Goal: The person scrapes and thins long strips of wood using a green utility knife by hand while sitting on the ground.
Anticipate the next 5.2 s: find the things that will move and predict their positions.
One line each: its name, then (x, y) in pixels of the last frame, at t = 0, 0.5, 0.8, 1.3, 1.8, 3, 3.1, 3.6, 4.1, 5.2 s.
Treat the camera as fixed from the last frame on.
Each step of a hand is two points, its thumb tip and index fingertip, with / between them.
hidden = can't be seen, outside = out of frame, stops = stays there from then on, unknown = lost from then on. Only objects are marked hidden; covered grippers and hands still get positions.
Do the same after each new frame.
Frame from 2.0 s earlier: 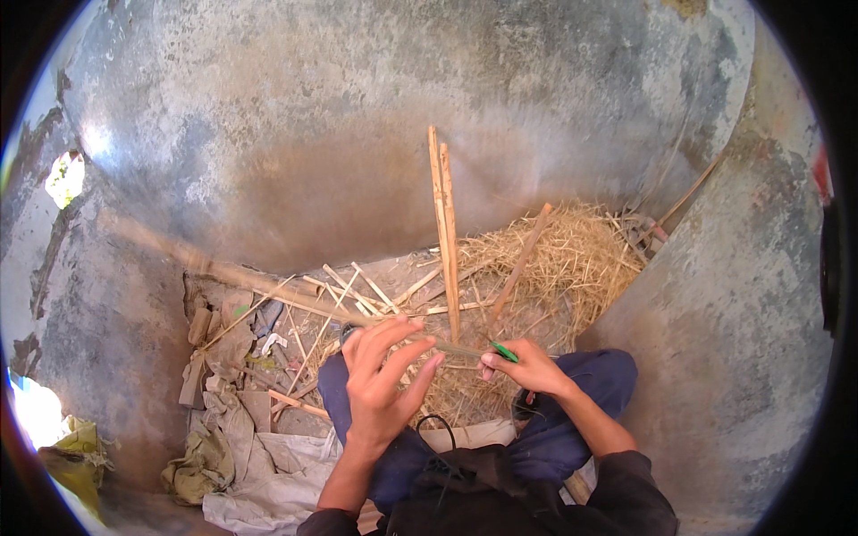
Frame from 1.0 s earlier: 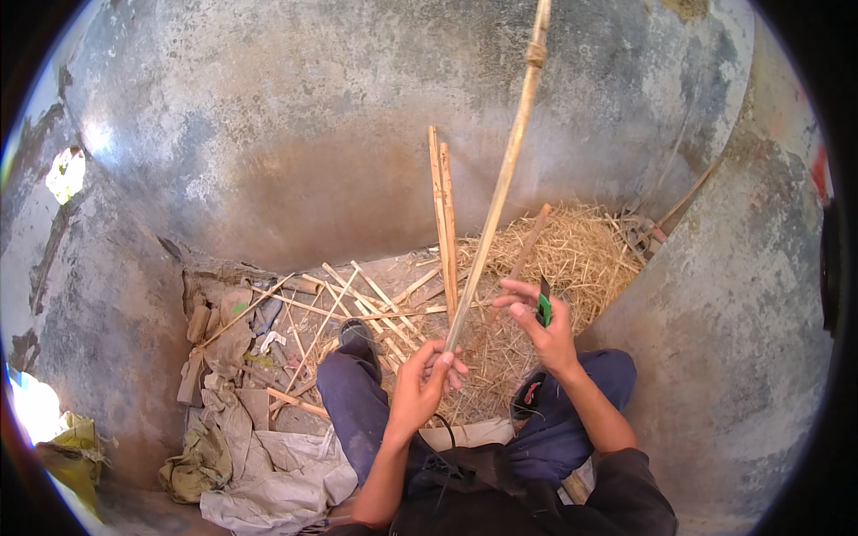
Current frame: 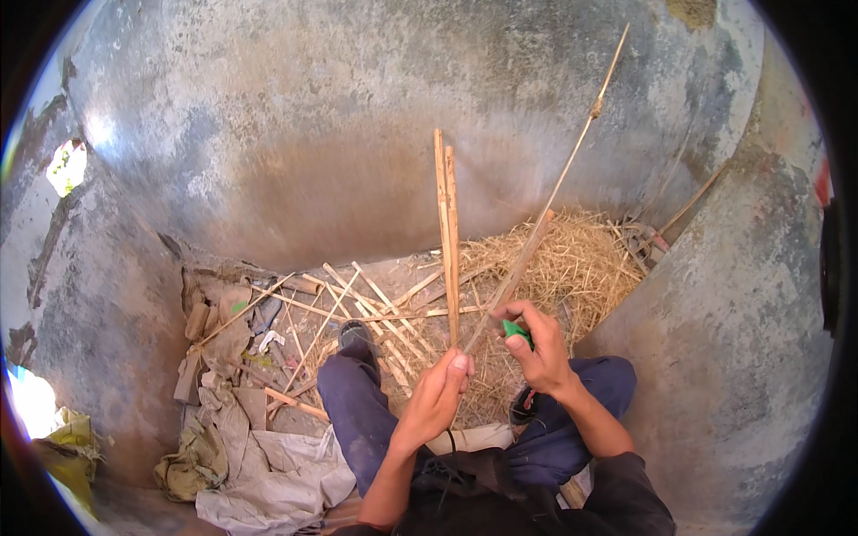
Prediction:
green utility knife: (515, 331) (496, 347) (517, 321) (557, 224) (547, 265) (488, 361) (488, 359) (549, 261) (541, 272) (548, 274)
long wood strip with a knot: (546, 210) (544, 218) (538, 233) (514, 266) (510, 243) (530, 213) (528, 218) (524, 245) (504, 272) (520, 253)
left hand: (460, 357)/(465, 376) (470, 361)/(466, 388) (466, 371)/(462, 399) (438, 403)/(434, 431) (425, 391)/(430, 422) (462, 364)/(467, 392) (464, 363)/(467, 390) (459, 386)/(455, 412) (432, 399)/(433, 422) (452, 391)/(445, 403)
right hand: (495, 334)/(496, 317) (484, 356)/(496, 342) (503, 326)/(516, 314) (548, 226)/(551, 223) (545, 239)/(526, 261) (476, 368)/(482, 350) (475, 366)/(482, 349) (535, 263)/(542, 254) (529, 273)/(529, 273) (537, 275)/(539, 270)

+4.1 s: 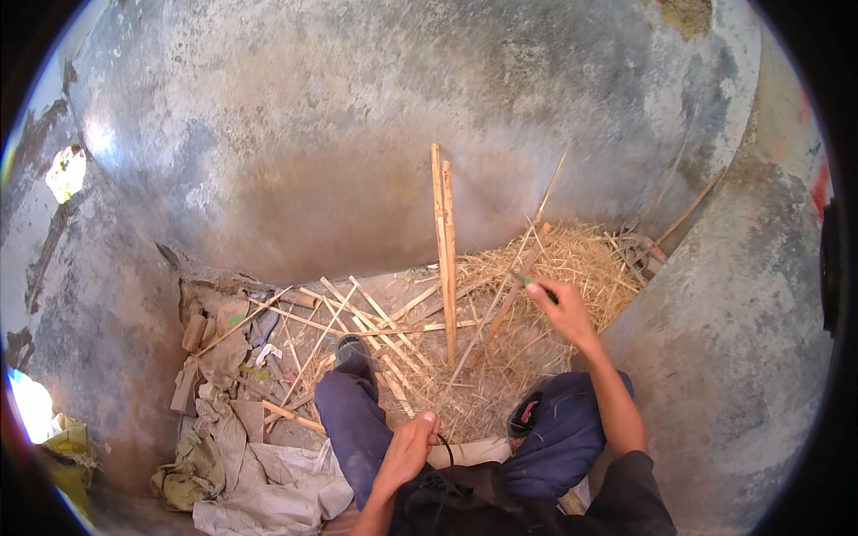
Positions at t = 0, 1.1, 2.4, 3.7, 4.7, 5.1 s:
green utility knife: (539, 288) (545, 290) (563, 234) (542, 274) (574, 266) (554, 276)
long wood strip with a knot: (501, 288) (518, 270) (507, 279) (521, 256) (440, 253) (541, 234)
left hand: (430, 414)/(431, 437) (450, 407)/(443, 419) (420, 416)/(404, 422) (427, 414)/(441, 432) (386, 413)/(397, 430) (437, 409)/(445, 419)
right hand: (527, 290)/(527, 288) (534, 292)/(536, 287) (540, 223)/(531, 226) (511, 263)/(497, 265) (550, 265)/(549, 255) (516, 276)/(509, 263)

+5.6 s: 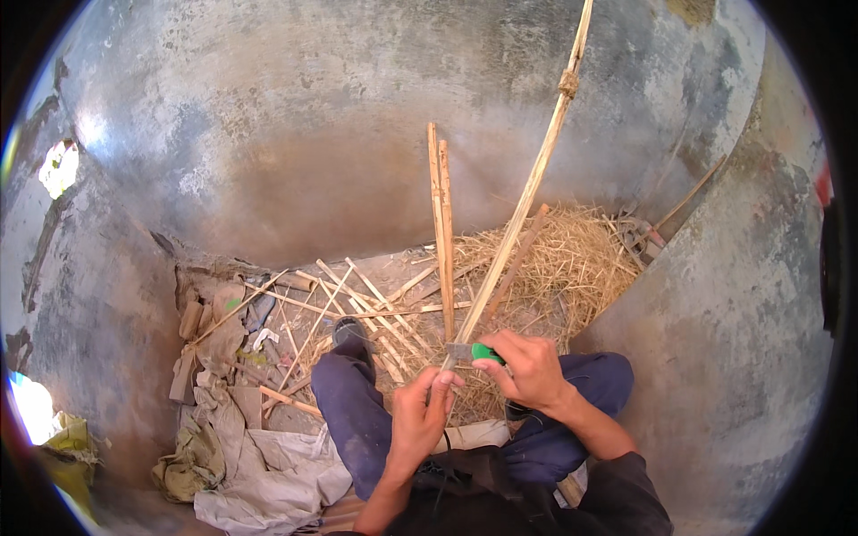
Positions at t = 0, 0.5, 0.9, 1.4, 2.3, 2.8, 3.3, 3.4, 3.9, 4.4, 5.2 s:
green utility knife: (484, 352) (479, 354) (538, 267) (545, 226) (528, 304) (533, 292) (493, 316) (497, 311) (541, 257) (488, 331) (506, 308)
long wood strip with a knot: (530, 193) (523, 196) (523, 232) (509, 261) (490, 259) (490, 256) (499, 257) (497, 261) (496, 289) (500, 274) (497, 282)
left hand: (446, 371)/(457, 385) (450, 371)/(456, 391) (443, 401)/(445, 424) (427, 420)/(431, 440) (440, 367)/(447, 382) (439, 365)/(447, 382) (445, 369)/(448, 395) (446, 370)/(447, 395) (438, 397)/(441, 421) (442, 384)/(445, 404) (437, 396)/(446, 384)
right hand: (475, 366)/(482, 346) (471, 363)/(480, 347) (528, 273)/(533, 261) (537, 228)/(532, 230) (513, 323)/(517, 299) (519, 299)/(525, 286) (485, 326)/(494, 308) (488, 322)/(496, 305) (533, 258)/(531, 260) (481, 336)/(488, 322) (497, 312)/(503, 300)

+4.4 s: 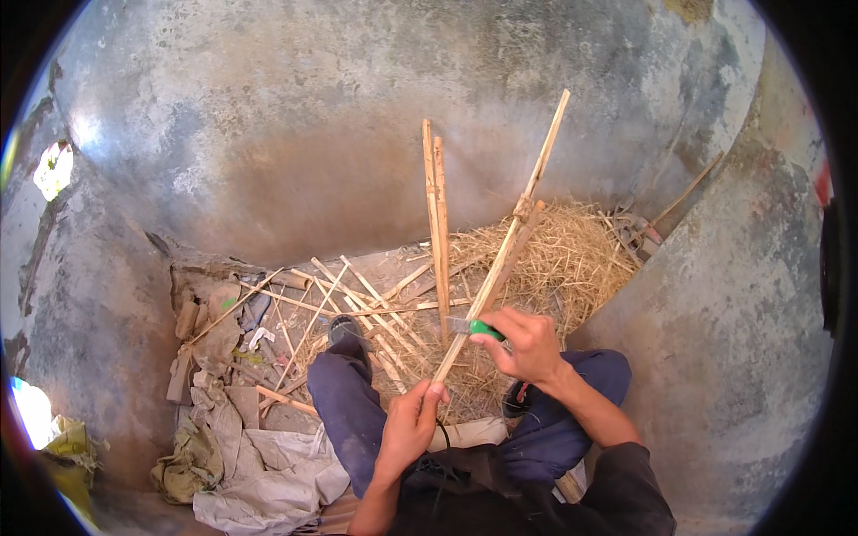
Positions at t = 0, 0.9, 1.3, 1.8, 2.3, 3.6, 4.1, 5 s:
green utility knife: (483, 330) (501, 306) (529, 265) (538, 274) (533, 277) (506, 294) (537, 294) (544, 286)
long wood strip with a knot: (495, 272) (492, 280) (487, 297) (494, 279) (491, 286) (472, 322) (438, 335) (447, 362)
left hand: (437, 384)/(441, 403) (432, 396)/(442, 383) (434, 411)/(442, 402) (426, 397)/(429, 385) (422, 401)/(418, 386) (442, 377)/(448, 365) (431, 374)/(427, 360) (435, 375)/(450, 375)
right hand: (476, 335)/(483, 320) (492, 311)/(498, 298) (516, 269)/(524, 261) (515, 272)/(513, 272) (509, 274)/(498, 270) (493, 301)/(504, 290) (532, 286)/(512, 289) (529, 287)/(519, 293)

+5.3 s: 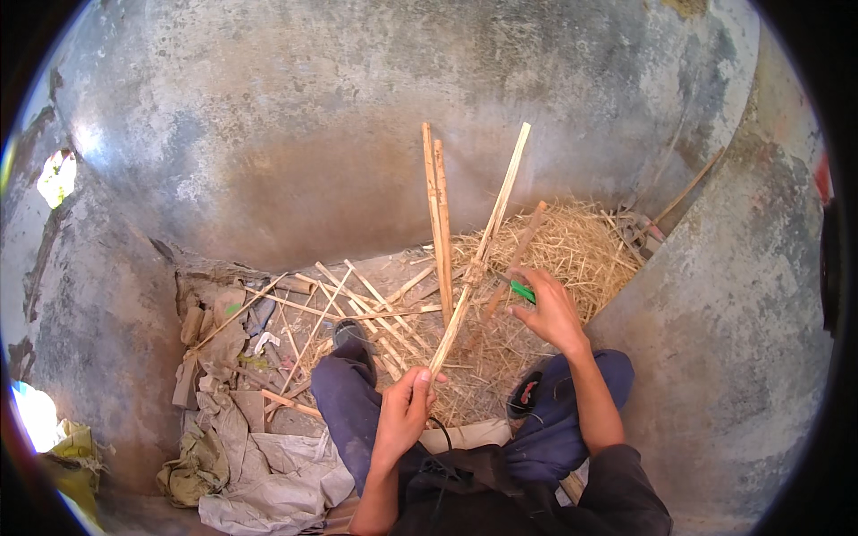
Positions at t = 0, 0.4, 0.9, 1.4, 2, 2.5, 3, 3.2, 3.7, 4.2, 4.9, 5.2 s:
green utility knife: (521, 291) (479, 333) (500, 299) (476, 345) (493, 317) (497, 302) (520, 308) (525, 299) (518, 302) (563, 274) (518, 294) (476, 346)
long wood strip with a knot: (442, 351) (440, 349) (452, 354) (451, 353) (452, 354) (454, 355) (447, 354) (447, 355) (459, 360) (513, 300) (462, 258) (480, 239)
left hand: (426, 374)/(442, 381) (433, 370)/(442, 374) (442, 379)/(447, 386) (444, 372)/(450, 381) (444, 381)/(448, 386) (447, 380)/(446, 382) (439, 378)/(444, 384) (438, 378)/(445, 383) (449, 386)/(460, 389) (433, 407)/(430, 394) (418, 387)/(410, 375) (436, 374)/(427, 359)
right hand: (508, 304)/(519, 272) (471, 342)/(479, 327) (489, 306)/(497, 294) (468, 353)/(479, 337) (483, 328)/(491, 313) (485, 315)/(494, 303) (512, 304)/(502, 301) (501, 298)/(506, 281) (487, 308)/(480, 297) (543, 262)/(532, 257) (504, 302)/(513, 297) (463, 354)/(469, 337)

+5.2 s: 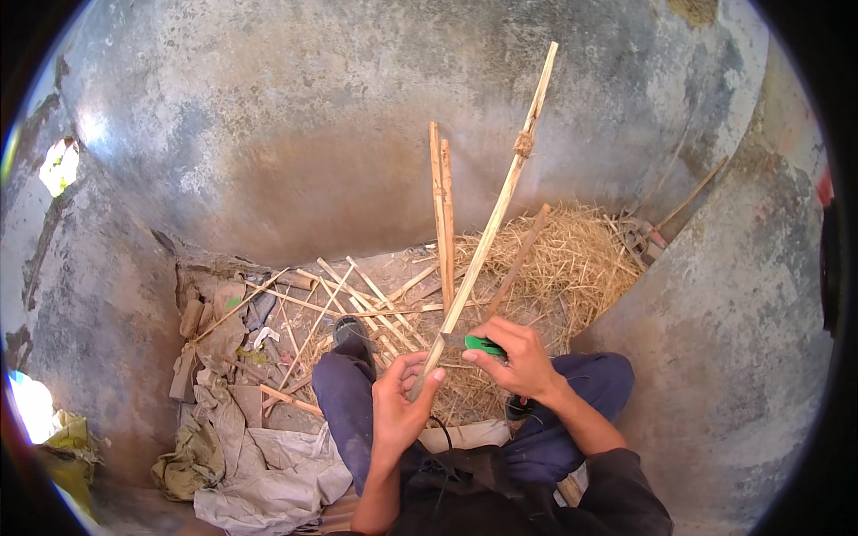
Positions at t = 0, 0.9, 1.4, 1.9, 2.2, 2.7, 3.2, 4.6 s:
green utility knife: (481, 346) (490, 355) (480, 358) (484, 344) (492, 324) (550, 236) (535, 287) (521, 326)
long wood strip with a knot: (488, 239) (535, 205) (521, 213) (510, 218) (507, 223) (499, 269) (527, 252) (528, 259)
left hand: (439, 373)/(431, 357) (457, 375)/(467, 379) (453, 372)/(455, 390) (445, 379)/(448, 399) (439, 388)/(441, 406) (424, 416)/(426, 433) (436, 405)/(433, 419) (454, 389)/(469, 382)
right hand: (468, 353)/(474, 337) (476, 364)/(484, 347) (470, 366)/(480, 351) (475, 350)/(485, 336) (481, 327)/(490, 315) (540, 235)/(542, 233) (507, 286)/(498, 281) (512, 327)/(524, 314)

